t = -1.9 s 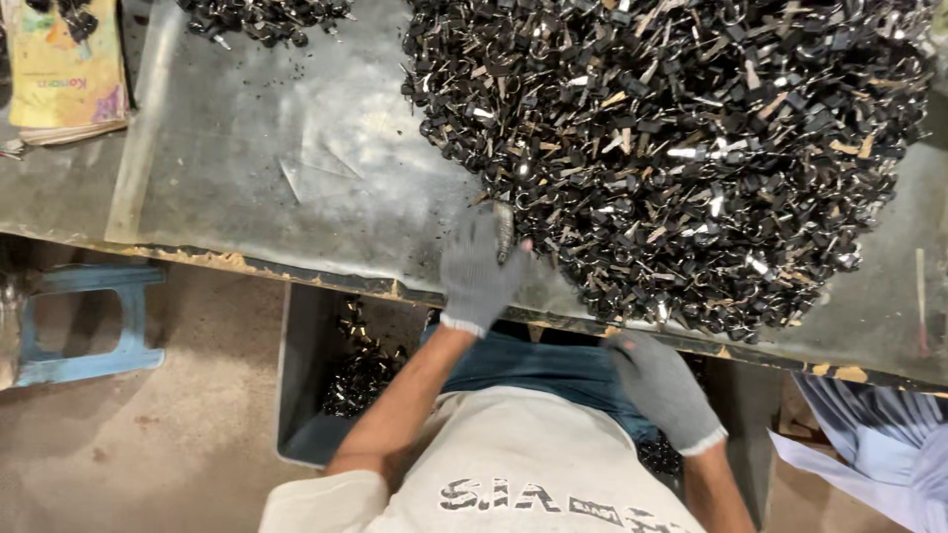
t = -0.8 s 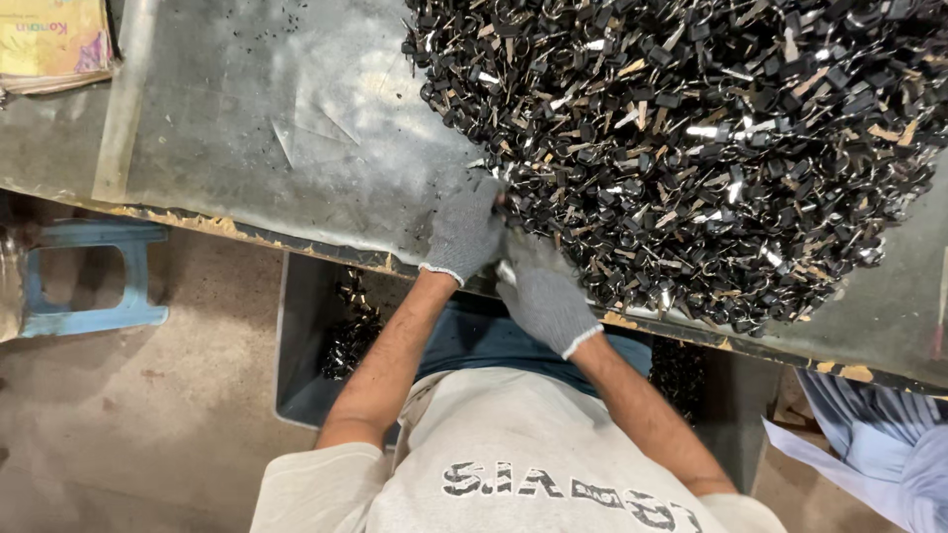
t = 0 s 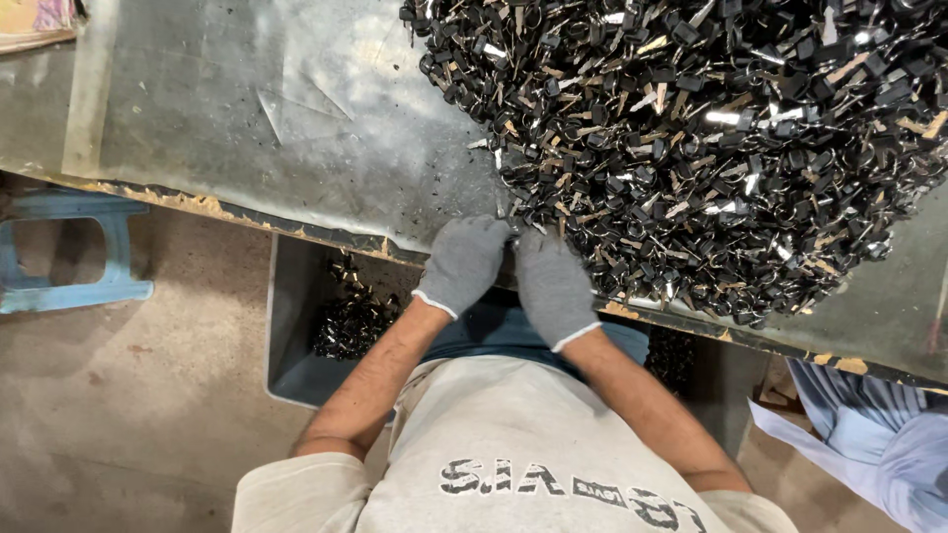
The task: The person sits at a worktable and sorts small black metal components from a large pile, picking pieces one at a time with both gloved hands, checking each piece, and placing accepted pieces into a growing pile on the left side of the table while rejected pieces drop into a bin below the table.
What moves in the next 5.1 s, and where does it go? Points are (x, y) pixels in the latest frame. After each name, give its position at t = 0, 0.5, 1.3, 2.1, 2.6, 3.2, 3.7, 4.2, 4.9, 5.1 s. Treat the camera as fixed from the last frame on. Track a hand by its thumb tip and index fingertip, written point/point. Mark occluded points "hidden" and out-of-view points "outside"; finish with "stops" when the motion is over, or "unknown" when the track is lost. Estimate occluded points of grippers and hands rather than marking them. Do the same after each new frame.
small metal hand tool: (517, 259) (524, 261) (549, 265) hidden hidden hidden hidden (528, 252) (528, 251) (533, 258)
black-headed key set: (514, 230) (510, 242) (528, 247) (524, 232) (524, 233) (525, 235) (524, 226) (525, 239) (524, 245) (450, 217)
left hand: (502, 243)/(504, 234) (507, 254)/(505, 236) (513, 260)/(511, 250) (505, 249)/(511, 236) (511, 253)/(519, 238) (505, 250)/(511, 241) (499, 247)/(510, 219) (505, 257)/(506, 240) (509, 260)/(503, 260) (471, 212)/(463, 204)
right hand: (529, 250)/(537, 237) (544, 277)/(556, 237) (541, 274)/(553, 243) (523, 258)/(536, 250) (535, 266)/(544, 260) (536, 260)/(546, 260) (529, 268)/(541, 251) (532, 264)/(537, 254) (538, 269)/(545, 255) (530, 273)/(550, 232)

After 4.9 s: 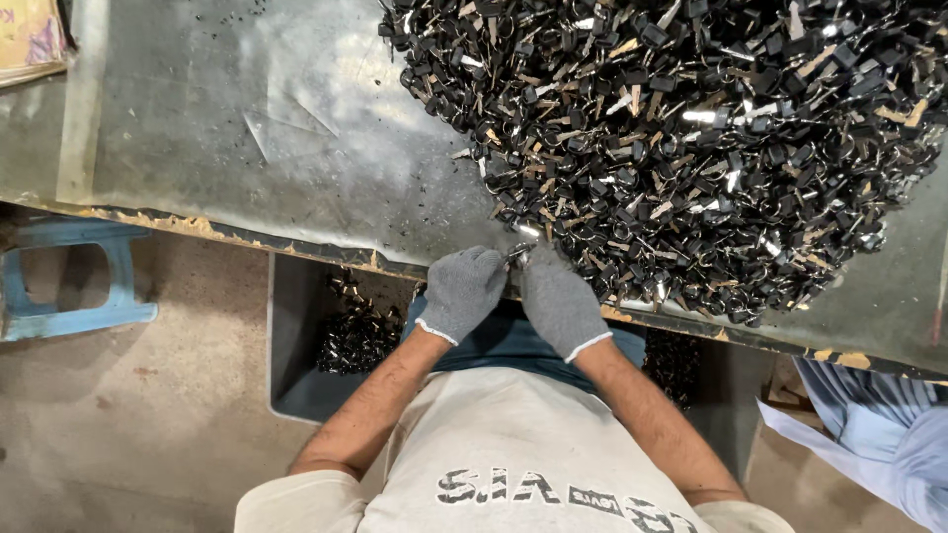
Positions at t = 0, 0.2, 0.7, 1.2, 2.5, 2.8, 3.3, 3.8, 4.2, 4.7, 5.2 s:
small metal hand tool: (523, 258) (529, 264) (506, 266) (511, 253) (528, 250) (504, 254) (510, 247) (516, 240) (508, 266) (505, 266) (513, 265)
black-headed key set: (517, 252) (441, 227) (245, 106) stops
black-headed key set: hidden hidden (509, 216) (508, 231) (493, 236) (494, 239) (503, 237) (501, 239) (504, 252) (358, 174) (303, 146)
black-headed key set: hidden hidden hidden hidden hidden hidden hidden hidden hidden (501, 215) (499, 248)
left hand: (503, 267)/(496, 268) (462, 222)/(453, 214) (501, 233)/(504, 211) (493, 239)/(498, 216) (490, 247)/(477, 222) (484, 250)/(487, 233) (485, 253)/(489, 238) (488, 255)/(487, 240) (490, 263)/(484, 255) (491, 222)/(493, 203) (488, 253)/(479, 221)
right hand: (533, 275)/(539, 261) (525, 279)/(544, 237) (507, 290)/(510, 270) (514, 272)/(524, 258) (525, 269)/(536, 258) (503, 265)/(510, 258) (508, 271)/(522, 259) (512, 258)/(522, 253) (517, 280)/(528, 248) (505, 286)/(514, 236) (509, 277)/(513, 234)

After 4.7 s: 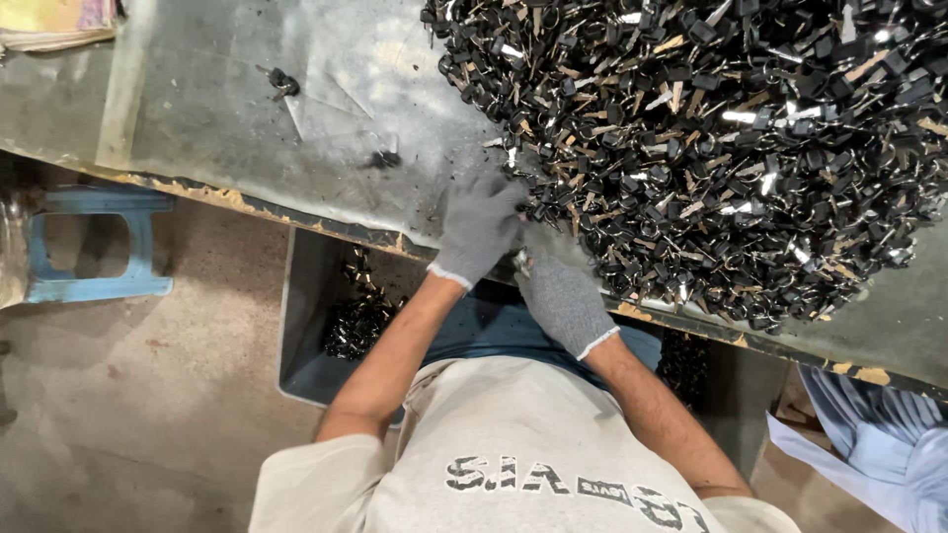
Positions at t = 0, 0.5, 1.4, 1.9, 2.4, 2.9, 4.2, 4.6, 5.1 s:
small metal hand tool: (523, 261) (532, 260) (523, 242) (537, 267) (533, 259) (528, 251) hidden (527, 239) (526, 246)
black-headed key set: (385, 158) (335, 127) stops
black-headed key set: (524, 209) (519, 242) (516, 235) (532, 227) (523, 228) (331, 181) (275, 179) stops
black-headed key set: hidden hidden hidden hidden hidden (513, 190) (513, 216) stops
left hand: (513, 215)/(517, 196) (507, 247)/(500, 214) (503, 249)/(503, 228) (536, 233)/(526, 206) (506, 248)/(511, 234) (499, 192)/(502, 166) (496, 235)/(505, 221) (498, 241)/(502, 230) (495, 245)/(509, 222)
right hand: (522, 281)/(534, 231) (527, 272)/(534, 228) (524, 256)/(538, 248) (534, 282)/(550, 230) (534, 254)/(545, 248) (527, 269)/(538, 243) (528, 246)/(533, 233) (526, 256)/(535, 244) (520, 247)/(534, 237)

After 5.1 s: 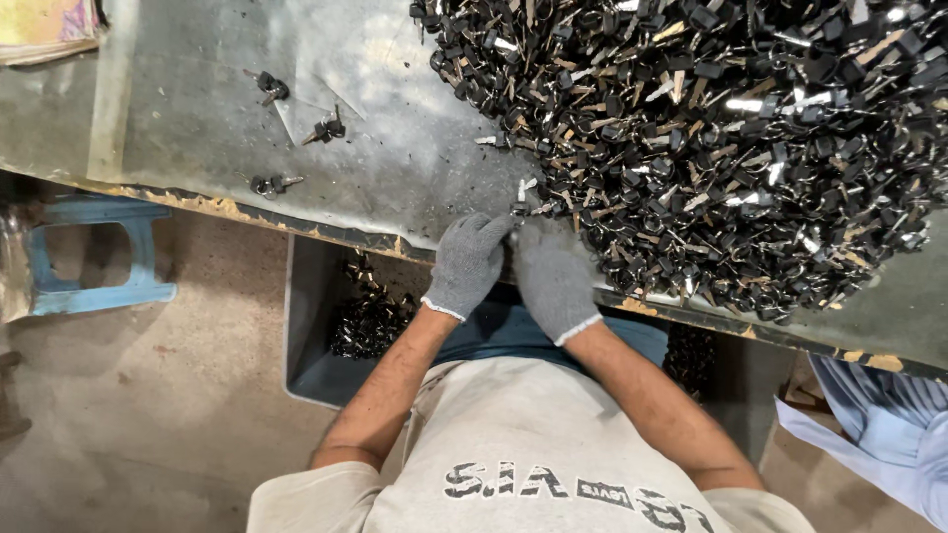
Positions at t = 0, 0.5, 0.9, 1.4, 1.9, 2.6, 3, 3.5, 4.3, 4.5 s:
small metal hand tool: (527, 241) (526, 247) (525, 243) (508, 266) (533, 241) (530, 239) (529, 237) (523, 248) (531, 255) (526, 258)
black-headed key set: (518, 212) (513, 237) (517, 233) (509, 231) (518, 236) (524, 217) (516, 221) (513, 238) (221, 46) (221, 46)
left hand: (495, 242)/(509, 217) (499, 247)/(493, 236) (505, 253)/(497, 247) (498, 235)/(503, 202) (501, 248)/(501, 226) (499, 248)/(503, 231) (502, 247)/(498, 239) (493, 243)/(485, 243) (368, 88)/(349, 70) (494, 161)/(489, 135)
right hand: (521, 243)/(535, 232) (528, 271)/(542, 250) (520, 249)/(538, 226) (512, 287)/(526, 270) (527, 262)/(542, 246) (530, 251)/(539, 239) (523, 258)/(534, 241) (514, 263)/(528, 255) (521, 265)/(531, 249) (520, 272)/(535, 252)

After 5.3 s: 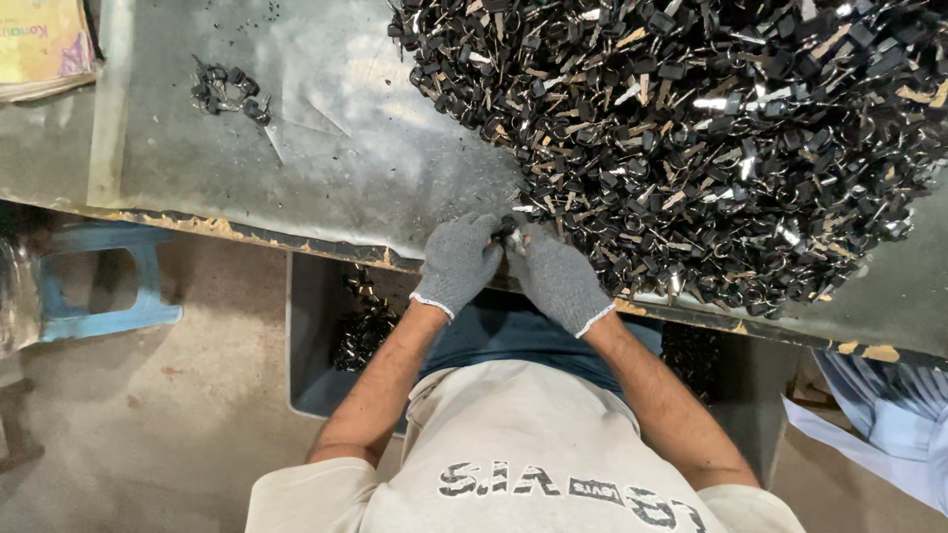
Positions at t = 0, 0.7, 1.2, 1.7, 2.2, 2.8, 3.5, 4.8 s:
small metal hand tool: (515, 237) hidden hidden hidden hidden hidden hidden (535, 249)
right hand: (514, 257)/(518, 221) (531, 252)/(537, 239) (523, 266)/(530, 246) (516, 262)/(526, 236) (531, 261)/(536, 236) (512, 271)/(522, 265) (518, 268)/(527, 241) (532, 275)/(546, 244)

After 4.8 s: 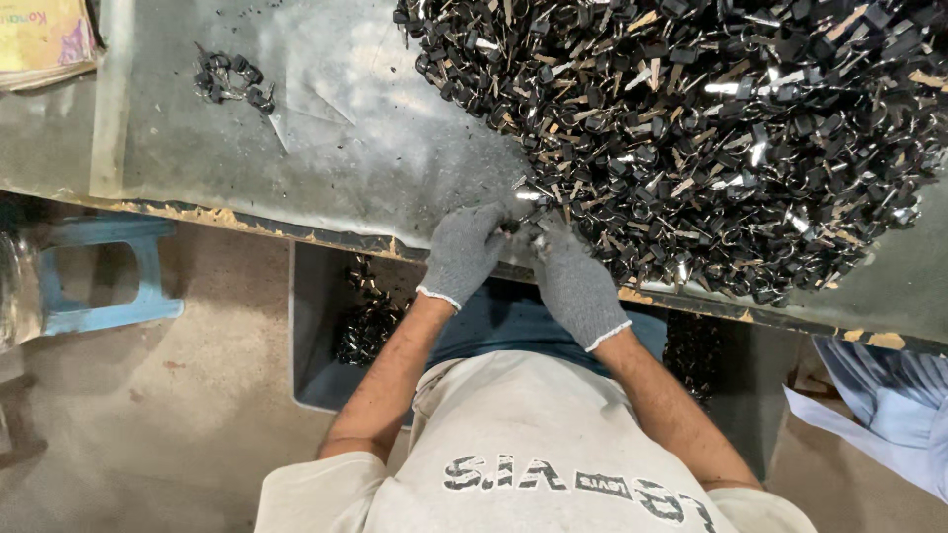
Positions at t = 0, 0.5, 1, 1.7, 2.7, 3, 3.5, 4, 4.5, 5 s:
small metal hand tool: (539, 240) hidden hidden (516, 255) (524, 229) (529, 238) (536, 252) (536, 247) (528, 240) (521, 234)
black-headed key set: (510, 227) (524, 223) (524, 222) (193, 100) stops
black-headed key set: (538, 197) (538, 197) (538, 197) (538, 190) (509, 219) (515, 214) (526, 205) (510, 207) (516, 211) (519, 210)
left hand: (502, 236)/(500, 220) (503, 242)/(506, 229) (504, 241)/(505, 225) (532, 198)/(529, 179) (501, 229)/(494, 206) (500, 230)/(506, 213) (534, 217)/(516, 199) (513, 230)/(492, 193) (502, 234)/(505, 223) (505, 241)/(508, 217)
right hand: (537, 266)/(551, 234) (539, 247)/(548, 243) (531, 249)/(537, 239) (519, 276)/(525, 245) (538, 252)/(540, 233) (528, 235)/(534, 227) (538, 274)/(550, 212) (531, 263)/(529, 211) (534, 245)/(540, 230) (519, 252)/(523, 220)

